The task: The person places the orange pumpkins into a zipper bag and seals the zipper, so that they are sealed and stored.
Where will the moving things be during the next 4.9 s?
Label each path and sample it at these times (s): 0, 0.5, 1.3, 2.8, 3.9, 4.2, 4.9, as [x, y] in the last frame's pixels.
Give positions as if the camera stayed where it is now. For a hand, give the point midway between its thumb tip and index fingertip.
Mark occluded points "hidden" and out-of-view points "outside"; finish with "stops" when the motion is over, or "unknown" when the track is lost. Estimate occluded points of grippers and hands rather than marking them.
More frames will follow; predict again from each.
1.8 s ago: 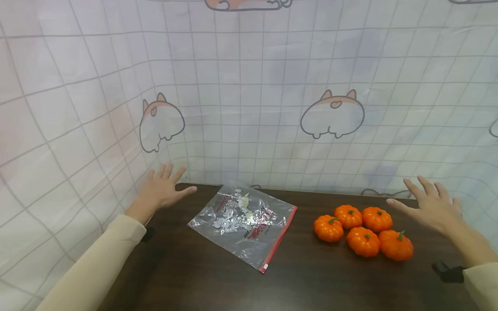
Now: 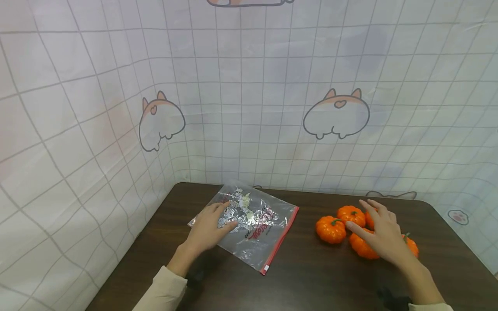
clear plastic zipper bag with red seal: [246, 225] [246, 225] [246, 225] [252, 214] [252, 212] [252, 210] [252, 207]
left hand: [234, 209] [255, 224] [269, 255] [258, 242] [257, 235] [257, 232] [259, 225]
right hand: [349, 209] [332, 208] [325, 216] [315, 228] stops

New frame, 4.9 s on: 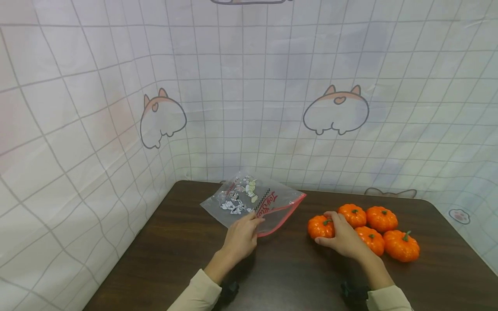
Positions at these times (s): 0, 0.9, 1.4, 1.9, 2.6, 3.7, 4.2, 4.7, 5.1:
clear plastic zipper bag with red seal: [253, 203] [256, 203] [263, 205] stops
small orange pumpkin: [321, 228] [315, 221] [309, 222] [304, 226] [295, 234] [294, 235] [290, 233] [288, 231] [283, 231]
left hand: [260, 222] [262, 222] [267, 223] [268, 222] [270, 223] [274, 225] [276, 226] stops
right hand: [316, 224] [310, 216] [304, 216] [298, 220] [290, 229] stops

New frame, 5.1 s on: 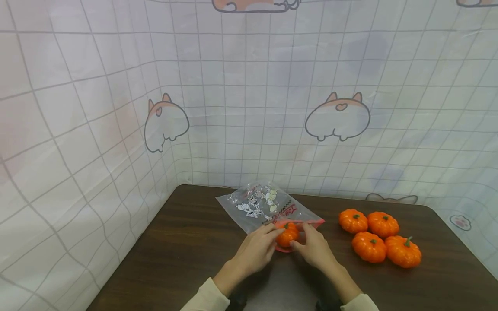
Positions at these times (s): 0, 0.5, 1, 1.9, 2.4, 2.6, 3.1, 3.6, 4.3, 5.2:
small orange pumpkin: [369, 247] [369, 247] [369, 247] [369, 247] [369, 247] [369, 247] [369, 247] [366, 249] [357, 249] [349, 244]
left hand: [280, 233] [279, 232] [277, 231] [274, 226] stops
right hand: [291, 232] [288, 232] [295, 232] [326, 212] [351, 208] [358, 213] [365, 226] [360, 235] [350, 243] [342, 236]

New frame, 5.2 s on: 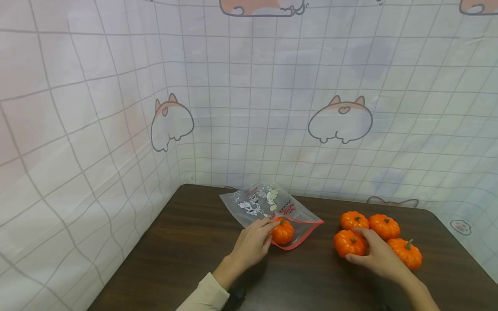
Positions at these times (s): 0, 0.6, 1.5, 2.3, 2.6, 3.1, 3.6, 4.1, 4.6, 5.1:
small orange pumpkin: [351, 244] [341, 238] [316, 239] [301, 243] [297, 241] [291, 239] [288, 239] [285, 238] [283, 237] [281, 236]
right hand: [343, 238] [334, 231] [312, 234] [297, 237] [294, 236] [289, 234] [285, 234] [281, 233] stops

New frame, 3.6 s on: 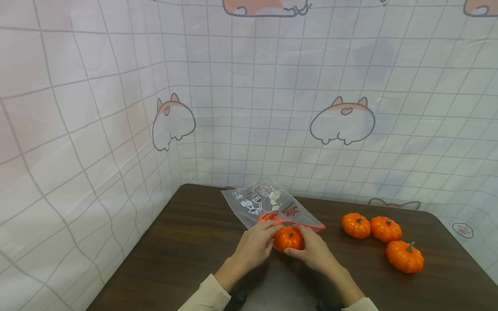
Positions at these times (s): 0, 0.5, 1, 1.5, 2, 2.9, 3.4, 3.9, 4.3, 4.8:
small orange pumpkin: [289, 240] [286, 239] [284, 238] [281, 237] [281, 236] stops
right hand: [286, 235] [282, 234] [282, 232] [281, 232] [282, 232] [299, 225] [329, 209] [344, 208] [348, 214] [348, 218]

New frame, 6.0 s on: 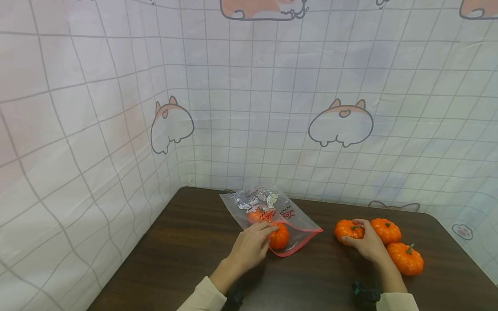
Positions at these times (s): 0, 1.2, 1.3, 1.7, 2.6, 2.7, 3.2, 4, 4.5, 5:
small orange pumpkin: [349, 232] [344, 222] [340, 221] [328, 220] [311, 227] [308, 231] [302, 246] [296, 250] [291, 249] [284, 245]
right hand: [344, 225] [338, 217] [335, 215] [325, 215] [308, 222] [305, 225] [299, 240] [293, 241] [289, 242] [282, 240]

